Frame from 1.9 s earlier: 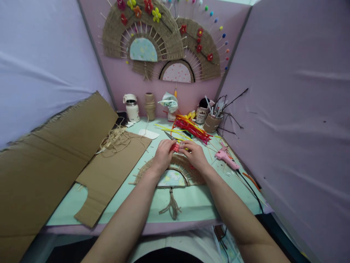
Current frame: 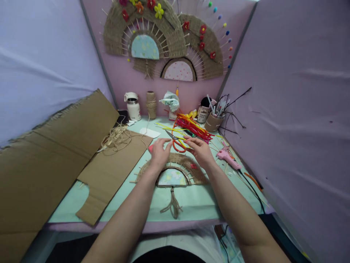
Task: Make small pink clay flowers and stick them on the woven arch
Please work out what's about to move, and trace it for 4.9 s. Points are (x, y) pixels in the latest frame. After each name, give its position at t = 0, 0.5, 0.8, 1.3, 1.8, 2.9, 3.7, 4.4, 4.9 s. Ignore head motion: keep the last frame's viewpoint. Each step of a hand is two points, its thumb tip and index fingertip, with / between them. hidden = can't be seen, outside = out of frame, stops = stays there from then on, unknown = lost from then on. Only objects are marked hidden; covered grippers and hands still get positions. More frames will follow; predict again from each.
small pink clay piece: (186, 137) (176, 145) (178, 143) (176, 145) (179, 146) (165, 137) hidden hidden (165, 138)
left hand: (173, 143)/(173, 142) (181, 144)/(179, 148) (181, 146)/(180, 144) (178, 141)/(177, 151) (180, 144)/(178, 151) (162, 135)/(163, 135) (145, 140)/(144, 140) (147, 141)/(145, 140) (151, 142)/(147, 138)
right hand: (186, 141)/(186, 143) (183, 147)/(181, 141) (187, 143)/(185, 141) (186, 144)/(184, 143) (180, 150)/(178, 148) (166, 136)/(164, 138) (161, 145)/(158, 147) (163, 148)/(159, 149) (167, 141)/(162, 140)

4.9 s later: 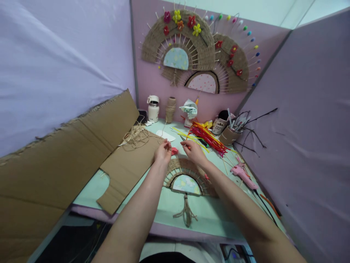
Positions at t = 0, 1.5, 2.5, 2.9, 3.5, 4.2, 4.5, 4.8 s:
left hand: (169, 145)/(166, 141) (184, 148)/(184, 150) (174, 141)/(184, 138) (176, 143)/(185, 141) (172, 141)/(185, 139) (169, 141)/(183, 138) stops
right hand: (184, 146)/(179, 144) (200, 157)/(195, 155) (186, 168)/(187, 150) (186, 168)/(188, 149) (184, 170)/(184, 152) stops

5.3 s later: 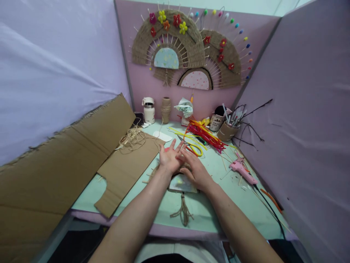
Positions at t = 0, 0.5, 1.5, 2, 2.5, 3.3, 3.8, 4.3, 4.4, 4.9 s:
small pink clay piece: hidden hidden (200, 155) (208, 171) (207, 171) stops
left hand: (162, 142)/(177, 139) (166, 142)/(180, 138) (174, 142)/(188, 143) (190, 148)/(195, 152) (203, 170)/(207, 170) (203, 169)/(208, 173) (202, 168)/(206, 172) (203, 168)/(207, 169) (204, 169)/(206, 170) (202, 173)/(206, 174)
right hand: (177, 170)/(177, 151) (180, 168)/(183, 147) (203, 157)/(204, 150) (212, 170)/(211, 164) (210, 171)/(209, 165) (210, 172)/(208, 165) (210, 172)/(210, 165) (210, 172)/(210, 164) (210, 172)/(209, 165) (212, 174)/(210, 169)

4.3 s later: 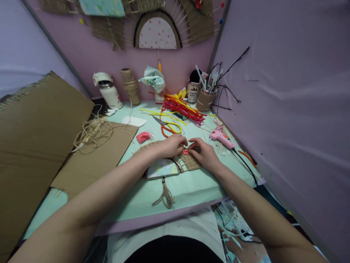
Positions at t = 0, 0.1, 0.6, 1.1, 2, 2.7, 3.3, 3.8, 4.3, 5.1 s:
left hand: (182, 148)/(186, 147) (183, 148)/(186, 149) (181, 154)/(186, 152) (181, 160)/(187, 155) (180, 161)/(186, 154) stops
right hand: (189, 150)/(188, 142) (189, 150)/(188, 142) (191, 152)/(188, 147) (195, 157)/(187, 152) (195, 158)/(187, 152) (196, 155)/(190, 147) (192, 155)/(187, 145) (192, 156)/(187, 145) (195, 156)/(189, 146) (193, 158)/(186, 150)

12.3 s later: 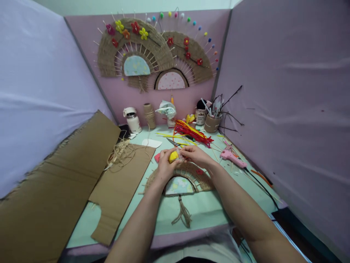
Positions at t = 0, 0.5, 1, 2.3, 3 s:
left hand: (180, 160)/(176, 149) (180, 161)/(177, 149) (179, 160)/(177, 150) (179, 159)/(174, 148) (173, 154)/(175, 159)

